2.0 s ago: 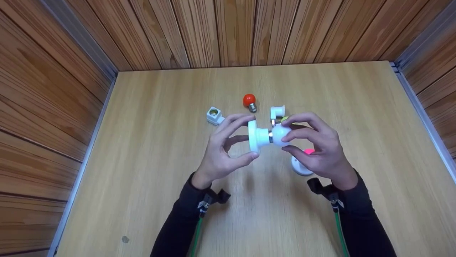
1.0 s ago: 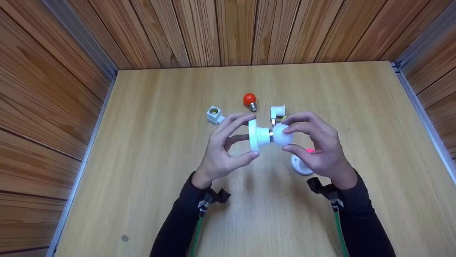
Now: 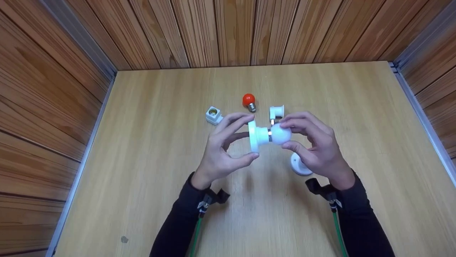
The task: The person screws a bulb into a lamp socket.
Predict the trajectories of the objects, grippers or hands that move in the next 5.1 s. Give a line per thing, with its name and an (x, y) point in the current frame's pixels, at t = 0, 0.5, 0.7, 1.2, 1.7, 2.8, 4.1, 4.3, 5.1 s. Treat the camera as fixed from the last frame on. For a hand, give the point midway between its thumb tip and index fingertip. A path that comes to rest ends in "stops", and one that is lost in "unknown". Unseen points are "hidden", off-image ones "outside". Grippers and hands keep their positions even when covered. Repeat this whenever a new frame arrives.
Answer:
right hand: (284, 134) (284, 137) (284, 141) (285, 144) (284, 142) stops

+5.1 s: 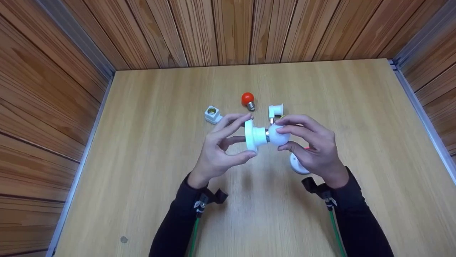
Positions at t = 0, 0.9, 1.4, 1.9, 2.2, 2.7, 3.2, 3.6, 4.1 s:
white round lamp socket base: (254, 136) (253, 137) (257, 145) (258, 151) (262, 150) (271, 153) (276, 158) (277, 163) (275, 164)
white bulb: (278, 135) (278, 131) (275, 135) (268, 141) (271, 138) (281, 144) (287, 150) (289, 157) (282, 158)
left hand: (256, 135) (256, 136) (260, 143) (263, 150) (266, 148) (276, 152) (280, 157) (282, 163) (280, 163)
right hand: (281, 139) (283, 134) (279, 137) (273, 142) (283, 134) (321, 107) (303, 112) (296, 119) (291, 123)

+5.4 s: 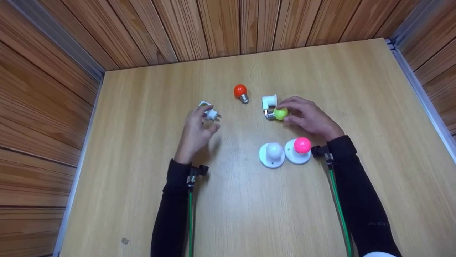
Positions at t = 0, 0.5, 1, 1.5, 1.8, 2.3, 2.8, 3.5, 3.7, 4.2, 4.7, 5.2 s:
yellow-green bulb: (280, 114) (282, 114) (283, 115) (283, 115) (283, 115) (287, 112) (297, 102) (299, 96) (299, 97) (285, 109) (274, 120) (269, 123)
square white plug-in socket with red switch: (209, 112) (207, 110) (210, 112) (208, 113) (208, 114) (209, 115) (210, 110) (212, 107) (213, 108) (222, 117) (231, 124) (234, 124)
left hand: (220, 116) (211, 109) (213, 111) (210, 112) (210, 113) (212, 115) (214, 112) (216, 106) (218, 108) (227, 115) (238, 122) (241, 123)
right hand: (284, 116) (284, 117) (285, 118) (286, 118) (285, 118) (290, 114) (298, 104) (304, 99) (304, 102) (290, 112) (278, 122) (276, 124)

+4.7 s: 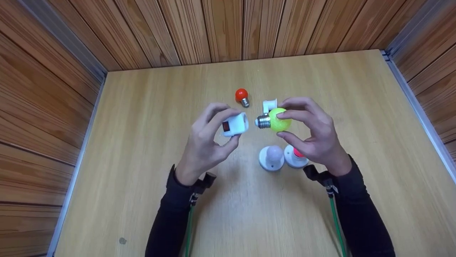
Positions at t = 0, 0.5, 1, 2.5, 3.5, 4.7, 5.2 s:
yellow-green bulb: (279, 120) (273, 124) stops
square white plug-in socket with red switch: (235, 125) (238, 125) (242, 127) (246, 128) stops
left hand: (242, 123) (245, 124) (249, 125) (253, 128) stops

